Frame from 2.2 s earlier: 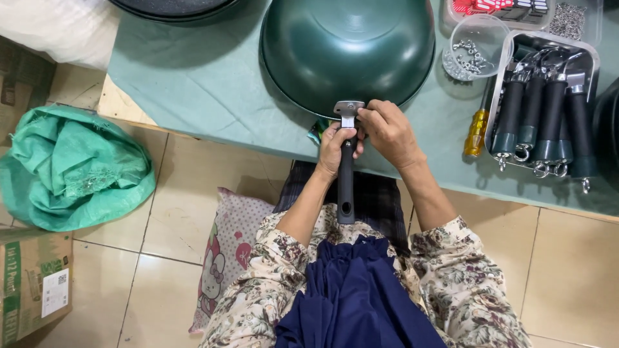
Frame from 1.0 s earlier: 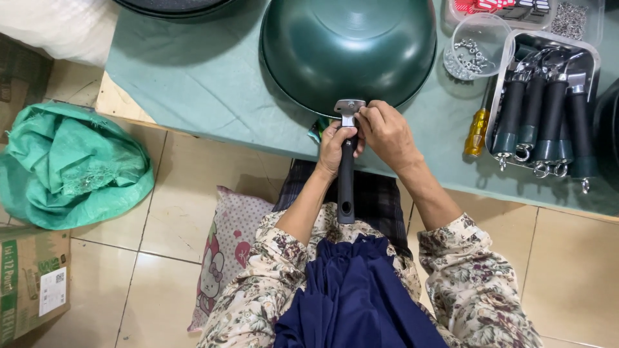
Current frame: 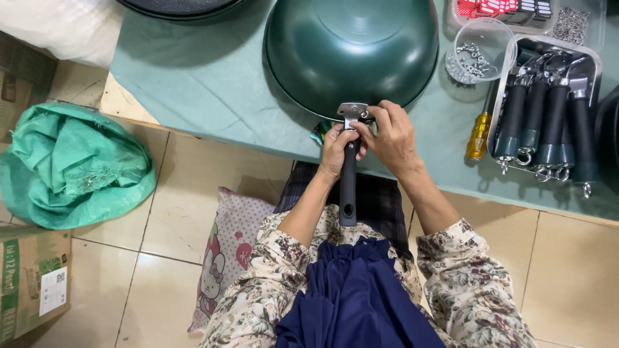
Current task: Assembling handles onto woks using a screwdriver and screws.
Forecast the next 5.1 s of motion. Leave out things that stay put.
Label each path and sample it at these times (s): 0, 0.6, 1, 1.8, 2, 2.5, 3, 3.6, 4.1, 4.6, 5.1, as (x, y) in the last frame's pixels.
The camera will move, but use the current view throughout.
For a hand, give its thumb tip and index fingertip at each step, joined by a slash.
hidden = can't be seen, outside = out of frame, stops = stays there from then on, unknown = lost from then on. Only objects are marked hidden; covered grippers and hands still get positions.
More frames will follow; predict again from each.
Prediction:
right hand: (354, 118)/(369, 109) (383, 123)/(370, 120) (388, 130)/(370, 129) (387, 131)/(369, 128) (387, 129)/(367, 128) (382, 121)/(370, 115) (364, 114)/(366, 114) (361, 112)/(365, 115) (361, 114)/(367, 115) stops

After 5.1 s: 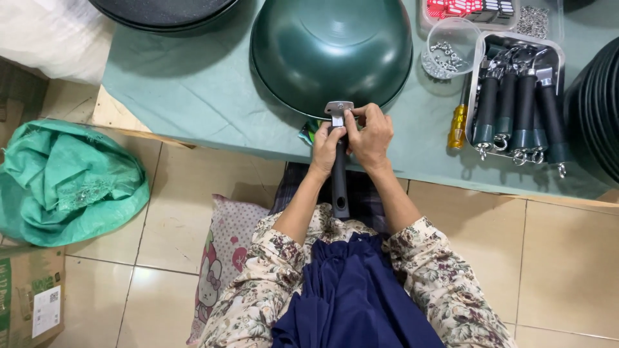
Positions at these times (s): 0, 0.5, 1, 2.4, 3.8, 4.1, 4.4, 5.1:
small silver screw: hidden hidden hidden hidden (337, 134) (337, 137) (351, 138) (362, 133)
left hand: (344, 128)/(344, 129) (351, 157)/(335, 130) (394, 98)/(412, 89) (432, 34)/(432, 30) (337, 139)/(335, 134) (335, 141)/(328, 131) (319, 132)/(312, 127) (330, 116)/(310, 101)
right hand: (347, 112)/(354, 114) (350, 116)/(358, 117) (429, 85)/(432, 83) (453, 45)/(453, 48) (339, 136)/(337, 132) (342, 136)/(340, 134) (355, 136)/(351, 134) (367, 133)/(362, 130)

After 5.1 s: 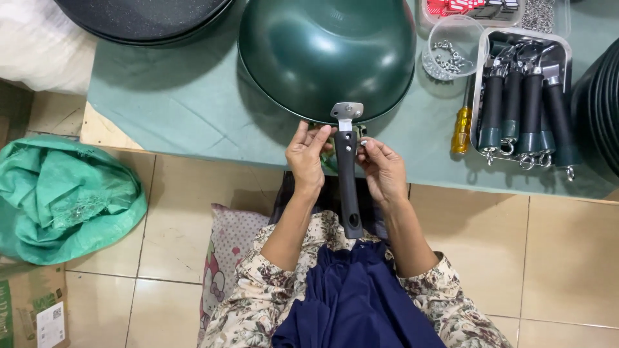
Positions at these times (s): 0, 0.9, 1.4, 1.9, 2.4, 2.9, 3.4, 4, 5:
green wok with black handle: (327, 52) (328, 54) (331, 58) (331, 58) (333, 60) stops
left hand: (328, 127)/(307, 111) (337, 116)/(316, 116) (339, 117)/(319, 119) (338, 118)/(320, 120) (340, 125)/(322, 123) (341, 129)/(323, 125) (343, 135)/(332, 130) (339, 133)/(330, 128) (337, 135)/(330, 131)
right hand: (368, 142)/(362, 138) (341, 128)/(340, 121) (348, 135)/(346, 126) (347, 133)/(344, 120) (351, 143)/(346, 130) (361, 139)/(359, 131) (375, 143)/(377, 133) (367, 157)/(366, 151) (352, 145)/(354, 140)

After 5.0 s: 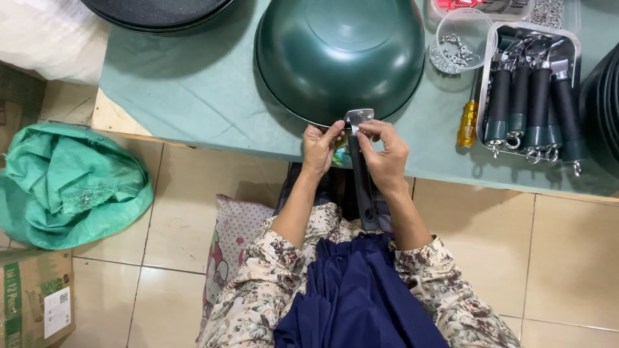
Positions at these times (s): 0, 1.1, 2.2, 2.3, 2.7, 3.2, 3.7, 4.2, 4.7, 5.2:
green wok with black handle: (340, 55) (338, 32) (342, 26) (343, 25) (342, 25) (343, 24) (344, 24) (343, 26) stops
left hand: (343, 124)/(337, 120) (352, 95)/(343, 94) (355, 87)/(355, 87) (355, 85)/(356, 86) (355, 87)/(355, 92) (355, 88)/(354, 96) (358, 86)/(346, 85) (357, 89)/(345, 85) stops
right hand: (359, 131)/(361, 125) (370, 93)/(371, 85) (367, 83)/(363, 80) (385, 71)/(361, 81) (373, 70)/(360, 79) (399, 70)/(390, 91) (396, 72)/(370, 89) (386, 71)/(365, 83) (351, 80)/(370, 87) (354, 84)/(370, 90)

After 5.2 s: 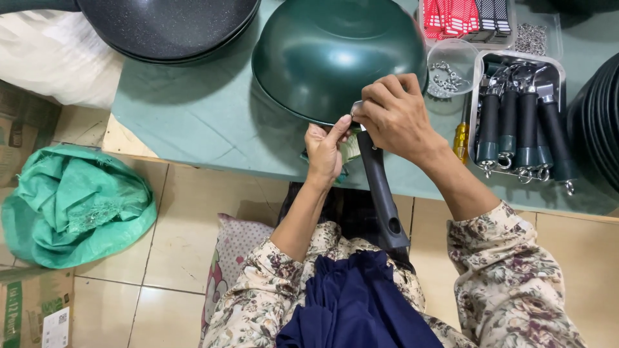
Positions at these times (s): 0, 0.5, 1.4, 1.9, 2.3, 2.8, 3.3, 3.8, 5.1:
green wok with black handle: (339, 60) (337, 62) (326, 71) (328, 72) (326, 72) (326, 72) (328, 84) (336, 107) (358, 110)
green leaf-patterned cloth: (348, 151) (348, 151) (351, 162) (427, 135) (401, 132) (433, 120) (430, 132) stops
left hand: (351, 115)/(340, 112) (345, 120)/(333, 119) (317, 135)/(302, 129) (315, 137)/(302, 136) (310, 134)/(298, 135) (311, 134)/(300, 135) (311, 147)/(302, 148) (315, 178)/(290, 146) (240, 148)/(243, 125)
right hand: (349, 110)/(365, 115) (360, 115)/(372, 113) (358, 152)/(366, 150) (442, 151)/(451, 155) (395, 157)/(393, 151) (423, 148)/(422, 139) (402, 117)/(390, 90) (393, 151)/(384, 125) (477, 113)/(482, 102)

